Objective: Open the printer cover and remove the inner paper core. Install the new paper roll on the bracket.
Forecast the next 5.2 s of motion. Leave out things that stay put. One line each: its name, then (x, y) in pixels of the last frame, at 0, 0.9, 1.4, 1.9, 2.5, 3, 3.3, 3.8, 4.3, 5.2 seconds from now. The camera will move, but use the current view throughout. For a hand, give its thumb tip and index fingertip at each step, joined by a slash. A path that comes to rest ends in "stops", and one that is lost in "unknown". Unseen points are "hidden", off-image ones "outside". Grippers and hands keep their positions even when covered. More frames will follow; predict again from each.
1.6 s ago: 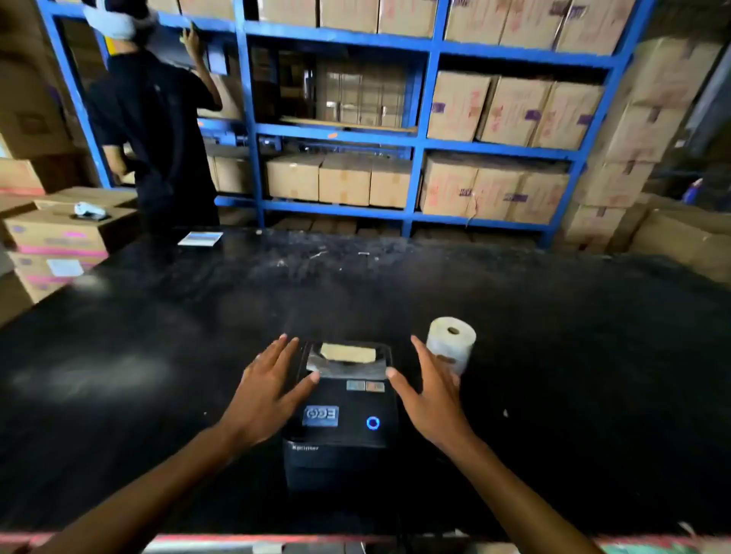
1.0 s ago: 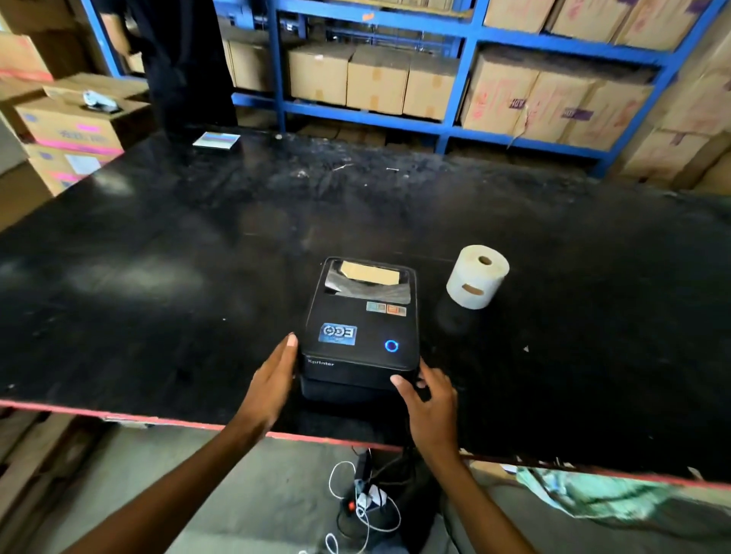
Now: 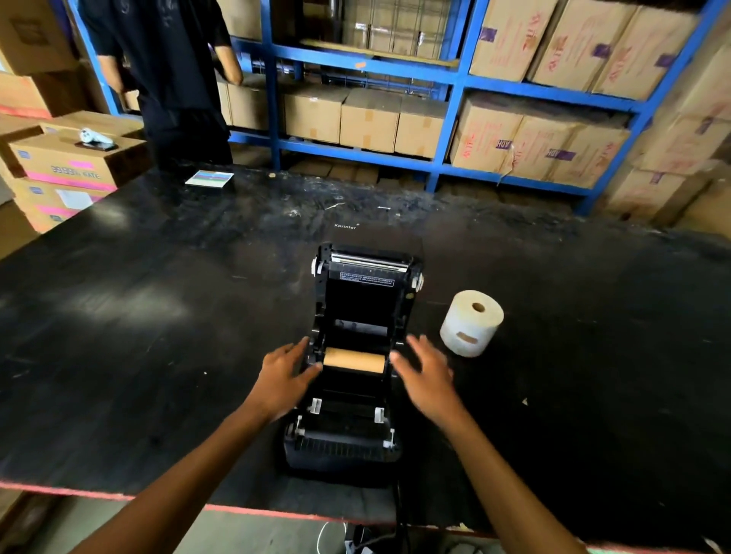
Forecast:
white paper roll: (471, 323) (471, 323) (471, 323) (471, 323) (471, 323) (480, 319) (508, 336) (540, 350) (539, 377) (506, 385)
brown cardboard core: (354, 361) (535, 373) (567, 406) (491, 373) (518, 407) stops
black roll spindle: hidden (519, 369) (565, 407) (552, 412) (512, 432) (512, 432) (512, 432) (512, 432) (512, 432) (537, 414)
black spindle end plate: hidden (473, 361) (466, 388) hidden hidden (469, 386) hidden hidden hidden hidden
tan tape strip: (466, 337) (466, 337) (466, 337) (466, 337) (466, 337) (472, 330) (510, 334) (553, 357) hidden hidden
left hand: (317, 366)/(304, 341) (479, 362)/(478, 351) (483, 390)/(477, 379) (463, 382)/(458, 372) (454, 333)/(451, 340) (451, 320)/(457, 341) (503, 321)/(504, 339) (542, 342)/(532, 353) (538, 360)/(526, 378) (494, 366)/(486, 373)
right hand: (392, 354)/(405, 335) (559, 386)/(564, 375) (589, 408)/(594, 398) (582, 411)/(577, 404) (528, 359)/(528, 342) (481, 318)/(484, 311) (531, 329)/(523, 335) (556, 354)/(557, 347) (595, 417)/(600, 419) (561, 399)/(570, 393)

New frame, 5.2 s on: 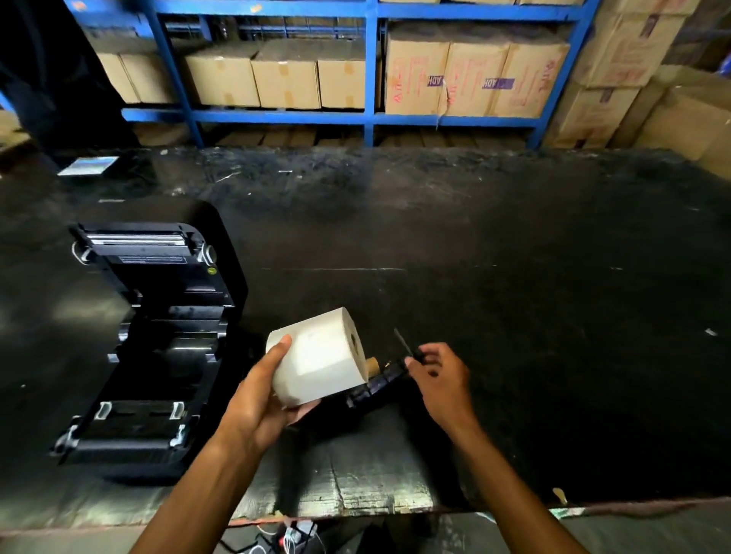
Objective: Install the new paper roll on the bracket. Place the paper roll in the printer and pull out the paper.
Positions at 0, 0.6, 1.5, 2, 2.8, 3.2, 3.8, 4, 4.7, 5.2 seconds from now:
white paper roll: (318, 358) (316, 337) (349, 328) (391, 329) (401, 345) (383, 333) (346, 308) (314, 308) (143, 337) (131, 334)
black roll spindle: (383, 380) (400, 310) (363, 318) (345, 323) (359, 338) (342, 325) hidden hidden hidden hidden
black spindle end plate: hidden hidden hidden hidden (309, 362) (327, 330) (303, 318) hidden hidden hidden
left hand: (292, 340)/(297, 347) (288, 322)/(294, 325) (332, 311)/(331, 315) (330, 325)/(333, 325) (313, 368)/(305, 354) (339, 345)/(336, 311) (293, 302)/(313, 292) (271, 291)/(299, 298) (110, 344)/(134, 336) (102, 340)/(123, 334)
right hand: (408, 361)/(416, 353) (441, 301)/(452, 288) (386, 305)/(389, 278) (414, 304)/(402, 302) (427, 322)/(413, 325) (411, 309)/(396, 314) (366, 282)/(359, 278) (332, 285)/(338, 270) (153, 324)/(179, 285) (129, 316)/(167, 282)

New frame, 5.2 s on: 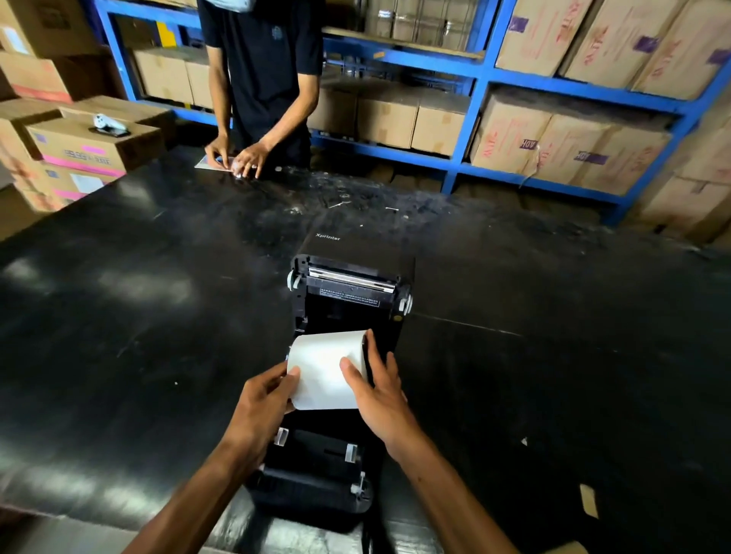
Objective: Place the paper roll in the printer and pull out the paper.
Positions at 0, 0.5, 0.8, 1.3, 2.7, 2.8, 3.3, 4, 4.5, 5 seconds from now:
white paper roll: (328, 369) (331, 381) (331, 381) (331, 381) (329, 384) (329, 384) (329, 386) (328, 390) stops
left hand: (300, 369)/(317, 366) (299, 387)/(316, 387) (299, 389)/(313, 380) (297, 386)/(311, 371) (299, 394)/(303, 372) (298, 396)/(298, 380) (289, 412)/(291, 405) (284, 421)/(279, 410) (287, 419)/(284, 400) (289, 424)/(284, 404)
right hand: (342, 355)/(367, 324) (348, 379)/(364, 343) (349, 377)/(364, 343) (351, 383)/(370, 350) (349, 387)/(368, 364) (349, 391)/(366, 372) (346, 419)/(355, 428) (355, 430)/(352, 437) (347, 427)/(346, 436) (344, 430)/(346, 439)

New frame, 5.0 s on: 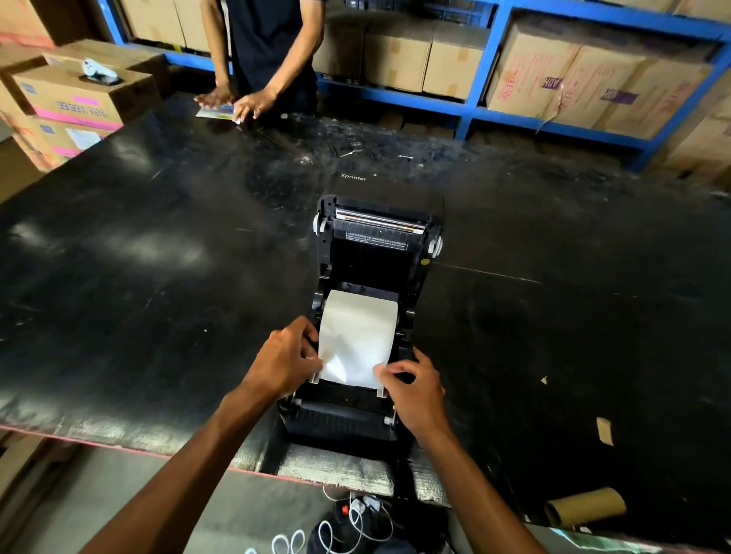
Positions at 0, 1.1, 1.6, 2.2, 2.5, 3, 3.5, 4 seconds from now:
left hand: (320, 364)/(316, 345) (318, 360)/(317, 344) (320, 364)/(317, 342) (320, 361)/(316, 341) (320, 358)/(315, 342) (312, 359)/(311, 354) (329, 382)/(326, 364) (310, 414)/(321, 413)
right hand: (374, 369)/(378, 376) (379, 370)/(378, 376) (378, 367)/(376, 376) (376, 370)/(375, 382) (376, 367)/(374, 378) (380, 379)/(387, 372) (367, 402)/(365, 410) (377, 430)/(364, 424)

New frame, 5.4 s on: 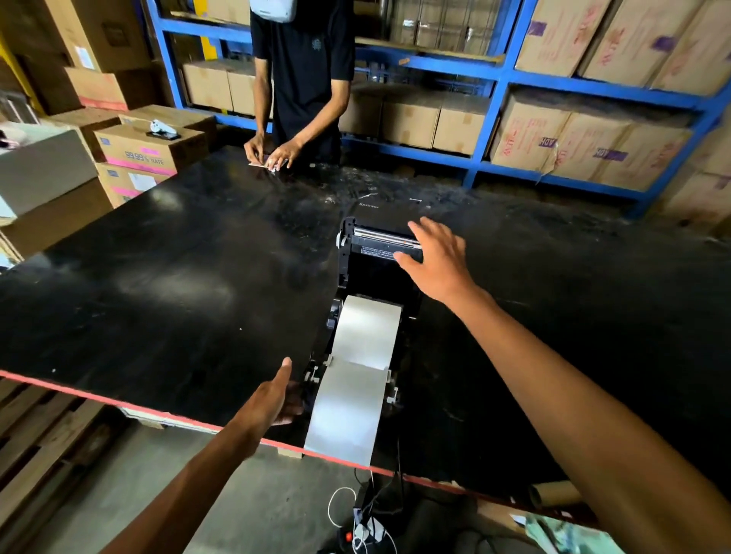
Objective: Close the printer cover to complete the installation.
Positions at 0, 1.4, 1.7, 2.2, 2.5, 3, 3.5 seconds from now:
black label printer cover: (385, 242) (364, 338) stops
left hand: (289, 360)/(306, 387) (309, 357)/(298, 367) (310, 363)/(313, 387) stops
right hand: (398, 250)/(412, 222) (402, 376)/(411, 363) (404, 380)/(399, 401) (407, 379)/(415, 413) (407, 378)/(417, 413) (407, 379)/(409, 403) (408, 379)/(404, 402)

